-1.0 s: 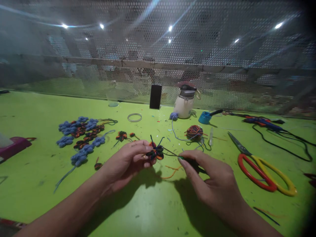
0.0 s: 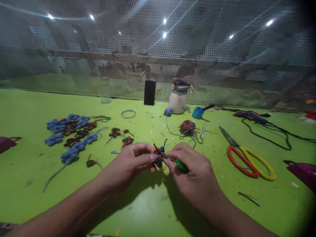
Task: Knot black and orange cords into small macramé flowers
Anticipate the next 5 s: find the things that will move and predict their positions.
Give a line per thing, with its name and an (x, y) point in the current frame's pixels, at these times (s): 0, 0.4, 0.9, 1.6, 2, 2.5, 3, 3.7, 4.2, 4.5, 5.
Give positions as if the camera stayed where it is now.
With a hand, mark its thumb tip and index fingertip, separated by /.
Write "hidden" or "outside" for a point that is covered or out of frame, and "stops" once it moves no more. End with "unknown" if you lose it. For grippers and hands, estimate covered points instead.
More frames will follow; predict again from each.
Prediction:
black and orange macramé flower: (159, 157) (161, 160) (159, 157) (157, 161) (161, 163) (159, 164) (157, 161) (156, 160) (159, 164) (156, 161) (156, 163)
green-handled crochet hook: (179, 163) (182, 153) (189, 151) (169, 175) (181, 153) (177, 153) (178, 159) (177, 154) (178, 152) (175, 154) (171, 158)
left hand: (160, 158)/(157, 159) (162, 159)/(157, 159) (157, 155)/(154, 157) (158, 158)/(156, 159) (161, 163)/(156, 162) (162, 165)/(161, 160) (156, 162)/(156, 157) (157, 162)/(155, 156) (159, 165)/(157, 159) stops
right hand: (172, 161)/(163, 161) (171, 163)/(169, 167) (173, 158)/(171, 163) (168, 168)/(162, 169) (169, 166)/(169, 169) (168, 164)/(167, 166) (167, 162)/(167, 168) (166, 163)/(163, 163) (163, 159)/(166, 164) (160, 159)/(161, 163) (159, 175)/(167, 175)

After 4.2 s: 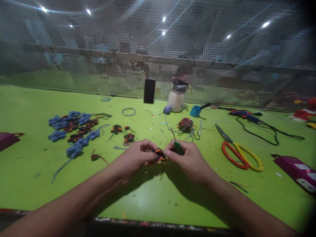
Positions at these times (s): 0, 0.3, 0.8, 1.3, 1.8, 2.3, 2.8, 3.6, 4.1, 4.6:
black and orange macramé flower: (159, 156) (157, 153) (157, 155) (160, 150) (156, 147) (156, 149) (157, 152) (155, 149) stops
green-handled crochet hook: (177, 145) (174, 147) (171, 150) (189, 139) (173, 150) (172, 150) (170, 149) (170, 146) (173, 146) (176, 142)
left hand: (160, 157)/(158, 152) (158, 155)/(157, 150) (159, 156)/(157, 150) (159, 154)/(160, 147) (158, 146)/(156, 145) (152, 143)/(157, 144) (158, 156)/(161, 149) (156, 157)/(157, 144) (158, 154)/(162, 152) (158, 152)/(158, 150)
right hand: (163, 152)/(166, 156) (161, 151)/(162, 155) (161, 165)/(168, 165) (176, 138)/(180, 145) (159, 154)/(160, 159) (162, 154)/(162, 158) (161, 154)/(162, 160) (160, 150)/(163, 151) (160, 149)/(166, 153) (166, 144)/(169, 148)

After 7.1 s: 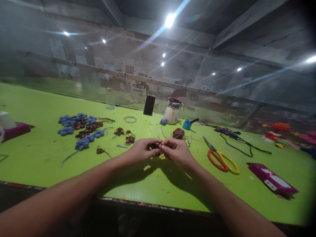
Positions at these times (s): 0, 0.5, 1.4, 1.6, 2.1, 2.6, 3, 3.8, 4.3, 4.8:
black and orange macramé flower: (159, 148) (158, 154) (160, 158) (161, 157) (162, 158) (164, 156) (158, 157) (152, 146) (148, 141) (147, 140)
red and yellow scissors: (218, 155) (218, 155) (218, 155) (218, 155) (218, 155) (218, 155) (218, 155) (218, 155) (226, 151) (183, 162)
left hand: (162, 151)/(166, 148) (161, 156)/(156, 162) (161, 161)/(159, 165) (161, 162)/(165, 161) (159, 162)/(163, 163) (163, 158)/(166, 154) (163, 155)/(161, 160) (156, 143)/(157, 146) (153, 136)/(155, 140) (152, 135)/(153, 139)
right hand: (159, 146)/(161, 149) (161, 150)/(162, 153) (162, 145)/(165, 147) (161, 145)/(165, 148) (162, 146)/(165, 149) (161, 145)/(166, 149) (162, 145)/(167, 147) (201, 140)/(201, 139) (218, 152)/(218, 156) (175, 167)/(178, 164)

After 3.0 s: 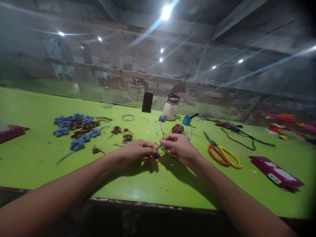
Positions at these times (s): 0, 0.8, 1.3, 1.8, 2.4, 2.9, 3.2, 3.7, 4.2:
black and orange macramé flower: (156, 155) (148, 143) (144, 139) (143, 138) (141, 141) (141, 138) (143, 131) (146, 135) (148, 136)
red and yellow scissors: (219, 150) (219, 150) (228, 146) (179, 160) (175, 161) (191, 148) (214, 147) (222, 152) (222, 152)
left hand: (160, 152)/(159, 157) (153, 140)/(154, 143) (149, 133)/(152, 137) (147, 131)/(149, 136) (148, 135)/(149, 138) (145, 130)/(147, 135) (144, 134)/(147, 131) (148, 132)/(149, 135) (150, 135)/(150, 136)
right hand: (159, 142)/(165, 144) (201, 135)/(201, 135) (219, 147)/(219, 151) (173, 165)/(176, 161) (162, 162)/(166, 164) (181, 143)/(184, 145) (213, 145)/(215, 147) (157, 133)/(157, 133) (150, 131)/(153, 135)

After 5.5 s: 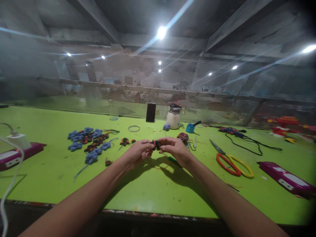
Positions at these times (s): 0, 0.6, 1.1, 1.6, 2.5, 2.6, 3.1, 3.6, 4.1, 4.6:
black and orange macramé flower: (156, 145) (156, 146) (156, 146) (155, 147) (154, 148) (154, 148) (154, 148) (155, 149) (154, 151) (148, 150)
left hand: (157, 147)/(155, 146) (157, 147)/(156, 145) (157, 147)/(157, 147) (156, 147)/(155, 146) (156, 150)/(154, 149) (156, 150)/(154, 149) (154, 149)/(153, 149) (155, 148)/(154, 149) (154, 153)/(156, 147) (148, 151)/(151, 144)
right hand: (160, 147)/(157, 143) (158, 147)/(160, 144) (160, 147)/(159, 147) (160, 146)/(157, 146) (158, 147)/(156, 146) (158, 148)/(156, 147) (157, 150)/(157, 146) (158, 149)/(159, 149) (157, 151)/(160, 151) (163, 142)/(164, 142)

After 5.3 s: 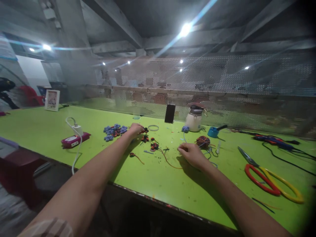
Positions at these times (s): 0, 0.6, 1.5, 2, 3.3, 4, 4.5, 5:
black and orange macramé flower: (154, 146) (154, 146) (169, 143) (172, 143) (170, 144) (171, 146) (174, 144) (173, 146)
right hand: (179, 149)/(178, 152) (178, 150)/(177, 154) (172, 149)/(171, 136) (178, 142)/(178, 144) (175, 145)/(177, 149) (173, 147)/(174, 148) (176, 147)/(177, 146) (174, 147)/(174, 147)

